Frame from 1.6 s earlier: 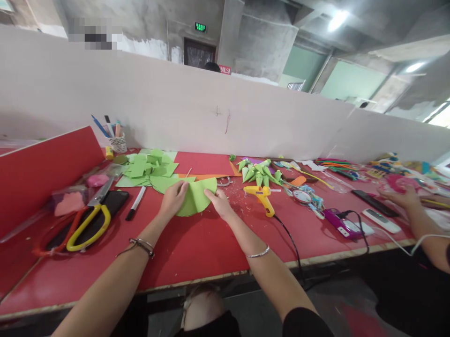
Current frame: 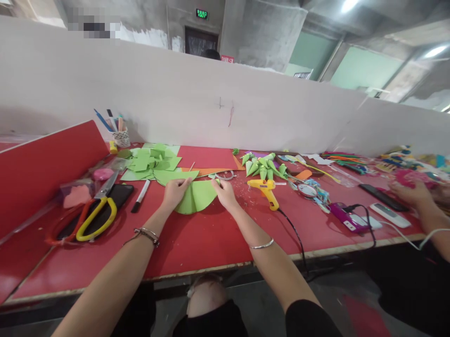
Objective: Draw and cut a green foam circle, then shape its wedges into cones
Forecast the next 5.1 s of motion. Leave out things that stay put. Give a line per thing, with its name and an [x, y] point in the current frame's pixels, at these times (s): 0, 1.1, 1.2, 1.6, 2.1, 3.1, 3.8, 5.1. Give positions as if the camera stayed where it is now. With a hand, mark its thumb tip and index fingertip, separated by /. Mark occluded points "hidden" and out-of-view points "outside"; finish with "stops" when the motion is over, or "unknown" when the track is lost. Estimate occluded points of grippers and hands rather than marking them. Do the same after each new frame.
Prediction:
green foam half-circle piece: [195, 197] [194, 191] [194, 190] [195, 189] [194, 188] [197, 188] [203, 190] [203, 179]
green foam half-circle piece: [171, 176] [171, 176] [171, 176] [171, 176] [171, 176] [171, 176] [171, 176] [189, 163]
left hand: [192, 179]/[182, 190] [192, 185]/[183, 191] [192, 184]/[182, 191] [191, 182]/[185, 190] [188, 181]/[182, 189] [196, 181]/[198, 182] [199, 192]/[199, 190] [187, 177]/[191, 161]
right hand: [213, 180]/[221, 190] [220, 176]/[219, 183] [216, 179]/[214, 181] [217, 177]/[215, 186] [222, 174]/[219, 184] [200, 197]/[197, 194] [211, 189]/[205, 181] [198, 194]/[202, 171]

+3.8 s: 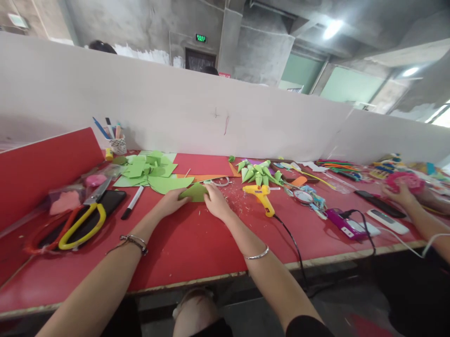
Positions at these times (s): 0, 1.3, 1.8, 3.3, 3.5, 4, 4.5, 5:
green foam half-circle piece: [195, 193] [195, 181] stops
green foam half-circle piece: [167, 184] [183, 167] [193, 175] [193, 185] [190, 188] [194, 193] [195, 196] [195, 198]
left hand: [193, 198]/[193, 196] [180, 182]/[186, 166] [196, 194]/[204, 179] [196, 193]/[199, 190] [195, 189]/[197, 187] [199, 192]/[198, 201] [188, 181]/[192, 185] [192, 189]/[191, 198]
right hand: [205, 195]/[199, 187] [191, 199]/[197, 176] [203, 185]/[202, 191] [200, 199]/[191, 177] [190, 204]/[194, 175] [201, 187]/[197, 188] [199, 189]/[197, 193] [197, 192]/[197, 196]

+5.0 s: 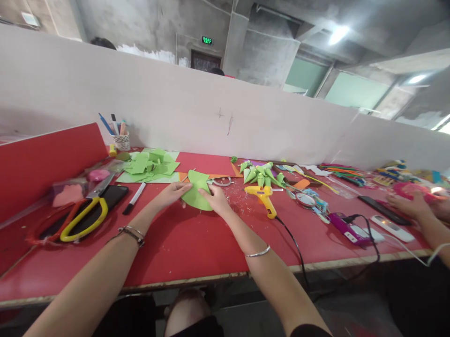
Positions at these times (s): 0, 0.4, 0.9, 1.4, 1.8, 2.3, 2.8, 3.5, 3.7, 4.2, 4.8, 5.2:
green foam half-circle piece: [197, 196] [198, 198] [193, 203] [194, 203] [196, 205] [196, 205] [196, 207] [194, 204] [192, 212] [193, 214] [188, 207] [183, 201]
left hand: [194, 186]/[193, 196] [193, 195]/[194, 200] [191, 204]/[192, 210] [198, 210]/[188, 219] [196, 210]/[185, 225] [196, 210]/[189, 225] [198, 212]/[188, 227] [193, 206]/[187, 219] [195, 195]/[192, 203] [199, 196]/[191, 201] [191, 191]/[185, 196] [185, 188]/[179, 194]
right hand: [199, 190]/[199, 194] [201, 189]/[201, 195] [194, 196]/[205, 202] [195, 195]/[205, 202] [196, 194]/[200, 202] [198, 192]/[201, 201] [196, 193]/[202, 201] [199, 191]/[203, 199] [195, 196]/[200, 203] [201, 199]/[202, 203] [204, 198]/[205, 201] [209, 192]/[209, 197]

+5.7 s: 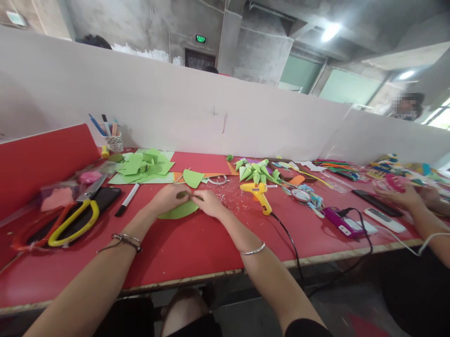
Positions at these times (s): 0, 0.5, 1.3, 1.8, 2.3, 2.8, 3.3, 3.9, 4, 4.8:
green foam half-circle piece: [180, 211] [182, 205] [184, 212] [181, 213] [188, 193] [190, 185] [192, 194] stops
left hand: [188, 196]/[190, 198] [175, 190]/[174, 193] [190, 196]/[192, 198] [181, 196]/[181, 200] [171, 180]/[173, 188] [186, 188]/[183, 199] [189, 188]/[191, 201] [191, 191]/[187, 194] [191, 192]/[189, 192] [178, 184]/[173, 175]
right hand: [191, 198]/[195, 205] [195, 192]/[197, 199] [193, 196]/[194, 201] [192, 194]/[195, 201] [201, 185]/[201, 192] [196, 193]/[199, 177] [188, 195]/[189, 192] [188, 193]/[189, 190] [188, 193]/[189, 190] [202, 182]/[198, 181]

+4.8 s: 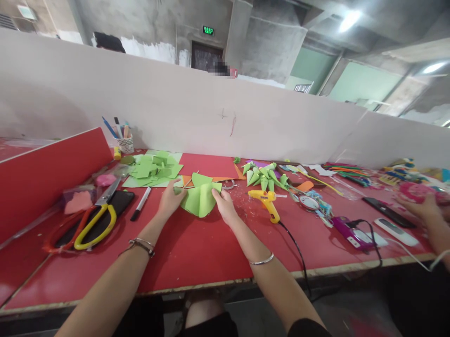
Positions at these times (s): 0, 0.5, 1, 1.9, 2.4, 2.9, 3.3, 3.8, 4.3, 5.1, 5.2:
green foam half-circle piece: [200, 199] [200, 200] [203, 204] [198, 209] [197, 209] [198, 200] [204, 190] [202, 191] [176, 180] [193, 185] [196, 191]
green foam wedge: hidden hidden hidden hidden hidden hidden hidden hidden [221, 184] [191, 208] [191, 208]
left hand: [189, 191]/[184, 180] [194, 189]/[194, 195] [197, 193]/[198, 198] [196, 191]/[190, 202] [195, 191]/[188, 201] unknown
right hand: [213, 191]/[209, 188] [211, 191]/[205, 190] [217, 188]/[213, 190] [214, 190]/[210, 195] [213, 192]/[218, 201] [213, 191]/[215, 199] [221, 186]/[221, 194] [221, 186]/[224, 197] [229, 184]/[229, 195] [215, 190]/[216, 180] [211, 192]/[209, 184]

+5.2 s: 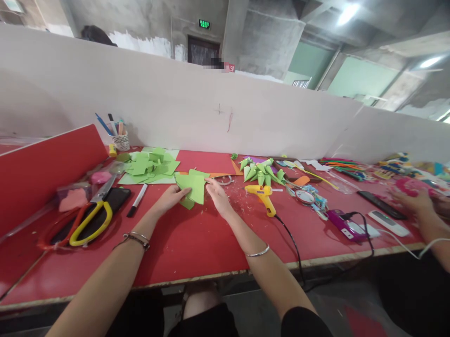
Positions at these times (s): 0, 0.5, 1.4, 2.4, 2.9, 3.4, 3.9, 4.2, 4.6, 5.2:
green foam half-circle piece: [192, 186] [195, 192] [197, 188] [192, 191] [197, 192] [201, 191] [202, 190] [200, 191] [192, 192] [194, 187]
left hand: [191, 189]/[188, 192] [194, 189]/[191, 194] [185, 180]/[207, 190] [190, 184]/[189, 191] [197, 188]/[196, 196] [202, 193]/[199, 204] [206, 201]/[201, 204] [201, 194]/[198, 202] [194, 187]/[192, 195] [194, 196]/[196, 176]
right hand: [207, 186]/[205, 179] [204, 192]/[206, 181] [202, 194]/[198, 182] [199, 200]/[195, 196] [205, 189]/[208, 195] [209, 186]/[211, 188] [208, 187]/[207, 188] [206, 190]/[202, 189] [197, 201]/[194, 188] [207, 196]/[205, 194]

